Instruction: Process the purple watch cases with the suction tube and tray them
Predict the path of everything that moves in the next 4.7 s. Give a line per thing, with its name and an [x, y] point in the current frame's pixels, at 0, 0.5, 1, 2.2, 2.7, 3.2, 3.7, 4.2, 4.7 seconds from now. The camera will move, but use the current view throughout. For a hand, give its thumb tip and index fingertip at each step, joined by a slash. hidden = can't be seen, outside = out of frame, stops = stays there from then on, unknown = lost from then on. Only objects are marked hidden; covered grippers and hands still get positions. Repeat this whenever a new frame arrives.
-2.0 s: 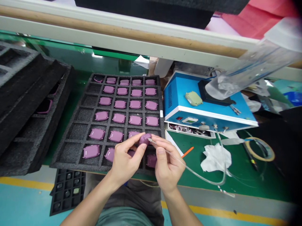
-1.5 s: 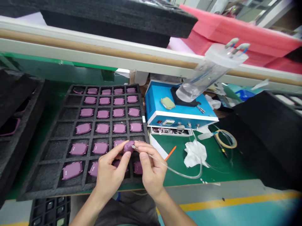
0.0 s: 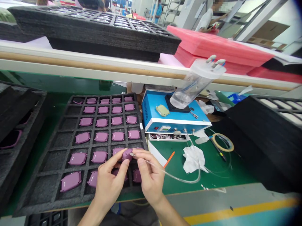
clear suction tube with metal tip: [177, 178] [177, 178] [177, 178] [174, 187] [171, 185] [182, 189] [184, 190] [186, 190] [181, 186]
purple watch case: [127, 154] [127, 155] [127, 154] [114, 148] [85, 164] [45, 188] stops
purple watch case: [78, 100] [78, 100] [78, 100] [78, 100] [78, 100] [79, 107] [91, 118] [108, 133] [127, 155]
left hand: [128, 159]/[127, 150] [128, 158]/[127, 149] [128, 159]/[127, 150] [101, 163]/[106, 151] unknown
right hand: [141, 158]/[134, 157] [141, 158]/[134, 157] [141, 158]/[134, 157] [143, 165]/[141, 162] [142, 167]/[139, 166] [140, 167]/[135, 164] [138, 166]/[132, 163] [142, 163]/[137, 159] [141, 162]/[136, 158]

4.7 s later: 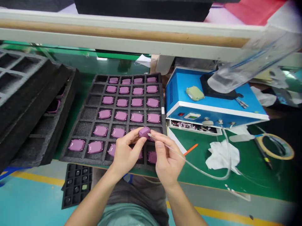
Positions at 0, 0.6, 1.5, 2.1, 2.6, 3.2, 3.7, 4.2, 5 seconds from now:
clear suction tube with metal tip: [203, 173] [198, 169] [199, 166] [200, 166] [193, 169] [199, 165] [199, 168] [196, 173] [198, 173]
purple watch case: [144, 132] [145, 133] [144, 132] [144, 133] [144, 136] [143, 133] [143, 133] [88, 130] [84, 130]
left hand: [146, 137]/[147, 128] [145, 139]/[148, 129] [144, 138]/[146, 128] [144, 138]/[145, 128] [144, 142]/[148, 132] [143, 137]/[145, 129] [143, 140]/[146, 131] [74, 132]/[86, 132] outside
right hand: [157, 142]/[153, 137] [157, 142]/[152, 138] [157, 139]/[151, 136] [157, 139]/[151, 135] [155, 143]/[150, 140] [157, 137]/[150, 135] [157, 140]/[150, 138] [155, 147]/[152, 143] unknown

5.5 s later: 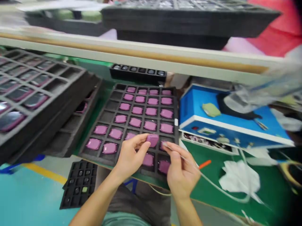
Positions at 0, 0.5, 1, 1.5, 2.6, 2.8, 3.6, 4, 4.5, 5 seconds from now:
clear suction tube with metal tip: [217, 187] [218, 184] [216, 183] [215, 182] [213, 180] [213, 180] [215, 178] stops
left hand: [150, 143]/[153, 136] [156, 142]/[155, 133] [157, 144]/[151, 139] [157, 145]/[151, 140] [156, 145]/[151, 140] stops
right hand: [173, 152]/[168, 148] [176, 152]/[173, 148] [171, 150]/[169, 146] [170, 150]/[167, 146] [170, 151]/[166, 147] [170, 150]/[166, 146] [170, 146]/[165, 143] stops

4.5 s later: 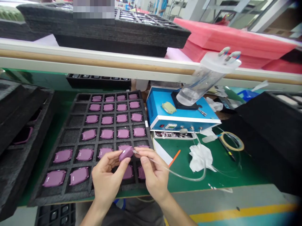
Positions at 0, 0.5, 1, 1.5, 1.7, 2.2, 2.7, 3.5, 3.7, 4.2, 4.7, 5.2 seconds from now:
clear suction tube with metal tip: [182, 177] [183, 177] [182, 187] [182, 188] [182, 188] [182, 189] [187, 181] [185, 180] [185, 180] [185, 180] [186, 178] [184, 177]
purple watch case: [126, 154] [127, 153] [73, 137] stops
purple watch case: hidden hidden hidden hidden hidden [108, 158] [128, 150] stops
left hand: [129, 158]/[124, 153] [128, 157]/[124, 152] [72, 139]/[78, 133] outside unknown
right hand: [142, 157]/[137, 155] [142, 156]/[137, 154] [145, 164]/[141, 163] unknown

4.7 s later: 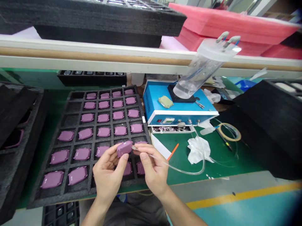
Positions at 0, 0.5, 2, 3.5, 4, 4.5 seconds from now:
clear suction tube with metal tip: [183, 172] [181, 172] [182, 180] [181, 179] [187, 171] [182, 176]
purple watch case: [125, 149] [125, 149] [97, 131] [70, 121] stops
purple watch case: hidden hidden hidden hidden [112, 143] [122, 147]
left hand: [128, 153]/[122, 144] [128, 154]/[122, 145] [94, 135]/[94, 128] unknown
right hand: [142, 154]/[136, 151] [142, 153]/[136, 151] [143, 160]/[138, 157] [138, 164]/[134, 160] [144, 152]/[137, 149] [142, 155]/[137, 152]

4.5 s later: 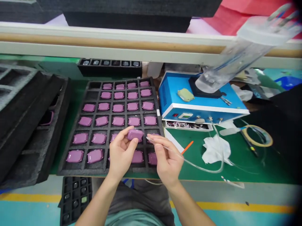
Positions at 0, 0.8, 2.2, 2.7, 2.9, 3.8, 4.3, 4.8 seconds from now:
clear suction tube with metal tip: [198, 168] [197, 162] [196, 165] [196, 165] [196, 165] [197, 159] stops
right hand: [156, 144]/[150, 141] [154, 142]/[147, 140] [154, 144]/[149, 141] [154, 144]/[149, 141] [154, 144]/[149, 141] [154, 138]/[147, 135] stops

